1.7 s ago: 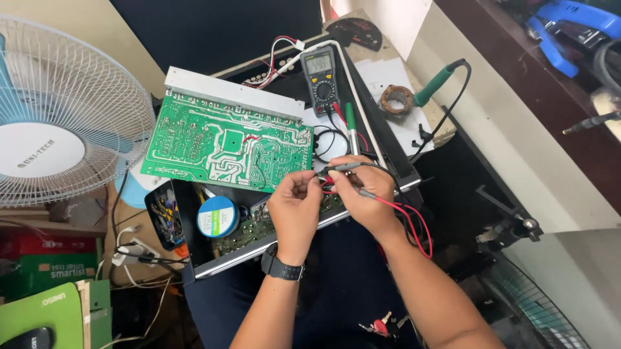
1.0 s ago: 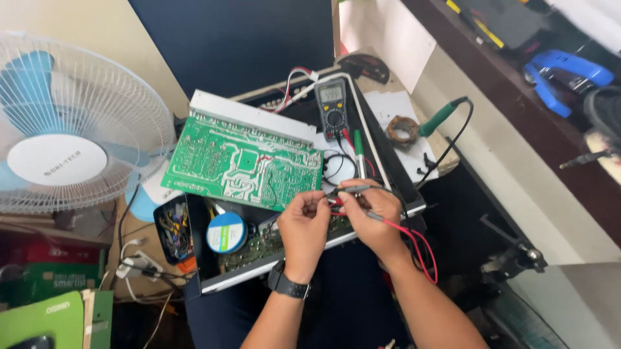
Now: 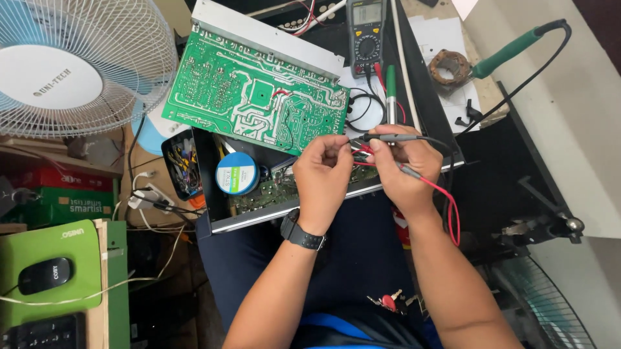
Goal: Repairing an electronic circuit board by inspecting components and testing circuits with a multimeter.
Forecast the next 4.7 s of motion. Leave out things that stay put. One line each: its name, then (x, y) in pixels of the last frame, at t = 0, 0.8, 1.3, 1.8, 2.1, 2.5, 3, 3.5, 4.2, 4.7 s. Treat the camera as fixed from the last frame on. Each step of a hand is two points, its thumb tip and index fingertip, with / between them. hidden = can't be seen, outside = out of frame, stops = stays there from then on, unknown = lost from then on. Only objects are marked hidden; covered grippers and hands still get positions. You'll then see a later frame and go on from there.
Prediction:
black and gray multimeter probe: (390, 138) (390, 138) (389, 137) (388, 137) (388, 138) (388, 138) (388, 137) (388, 138) (388, 138) (414, 125)
red and gray multimeter probe: (398, 166) (397, 166) (396, 165) (397, 165) (396, 164) (397, 164) (396, 165) (396, 165) (397, 165) (426, 157)
right hand: (376, 139)/(377, 130) (374, 139)/(375, 130) (374, 139)/(374, 129) (374, 139)/(374, 130) (374, 139)/(374, 129) (373, 138)/(374, 129) (374, 138)/(374, 130) (374, 138)/(373, 130) (375, 139)/(376, 130) (405, 128)/(408, 121)

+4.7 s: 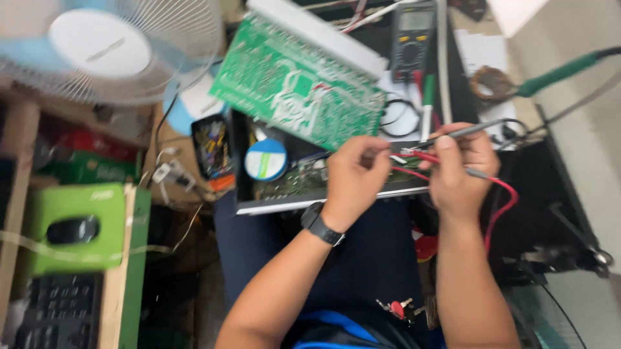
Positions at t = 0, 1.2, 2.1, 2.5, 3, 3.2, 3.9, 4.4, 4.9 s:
black and gray multimeter probe: (452, 136) (410, 147) (402, 153) (400, 165) (378, 150) (371, 150) (382, 185) (381, 190) (409, 162)
red and gray multimeter probe: (460, 169) (423, 179) hidden hidden hidden hidden (411, 186) (410, 208) (402, 192)
small black electronic component: (395, 153) hidden hidden hidden hidden hidden hidden (366, 235) (333, 166)
left hand: (383, 154)/(387, 146) (385, 197)/(387, 198) (381, 178)/(372, 175) (379, 174)/(373, 174) (370, 165)/(366, 163) (369, 165)/(368, 163) (368, 207)/(374, 204) (365, 228)/(371, 230) (326, 166)/(327, 159)
right hand: (443, 138)/(446, 131) (398, 159)/(392, 155) (311, 283)/(309, 225) (287, 267)/(268, 224) (280, 252)/(261, 222) (285, 248)/(265, 223) (399, 183)/(368, 162) (381, 192)/(361, 183) (411, 165)/(395, 158)

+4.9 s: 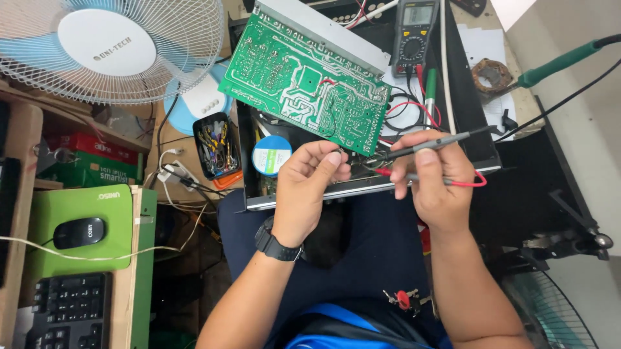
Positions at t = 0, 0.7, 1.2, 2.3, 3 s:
black and gray multimeter probe: (419, 147) (412, 148) (399, 137) (403, 144) (396, 135)
red and gray multimeter probe: (412, 176) (407, 180) (399, 185) (402, 176) (397, 158)
small black electronic component: (343, 155) (362, 160) (359, 158) (357, 158) (354, 147)
left hand: (336, 155)/(336, 148) (358, 160)/(357, 157) (358, 159)/(358, 157) (354, 158)/(354, 156) (352, 147)/(351, 144)
right hand: (422, 149)/(405, 144) (393, 154)/(388, 148) (452, 156)/(395, 135) (398, 152)/(400, 135) (386, 141)/(386, 130)

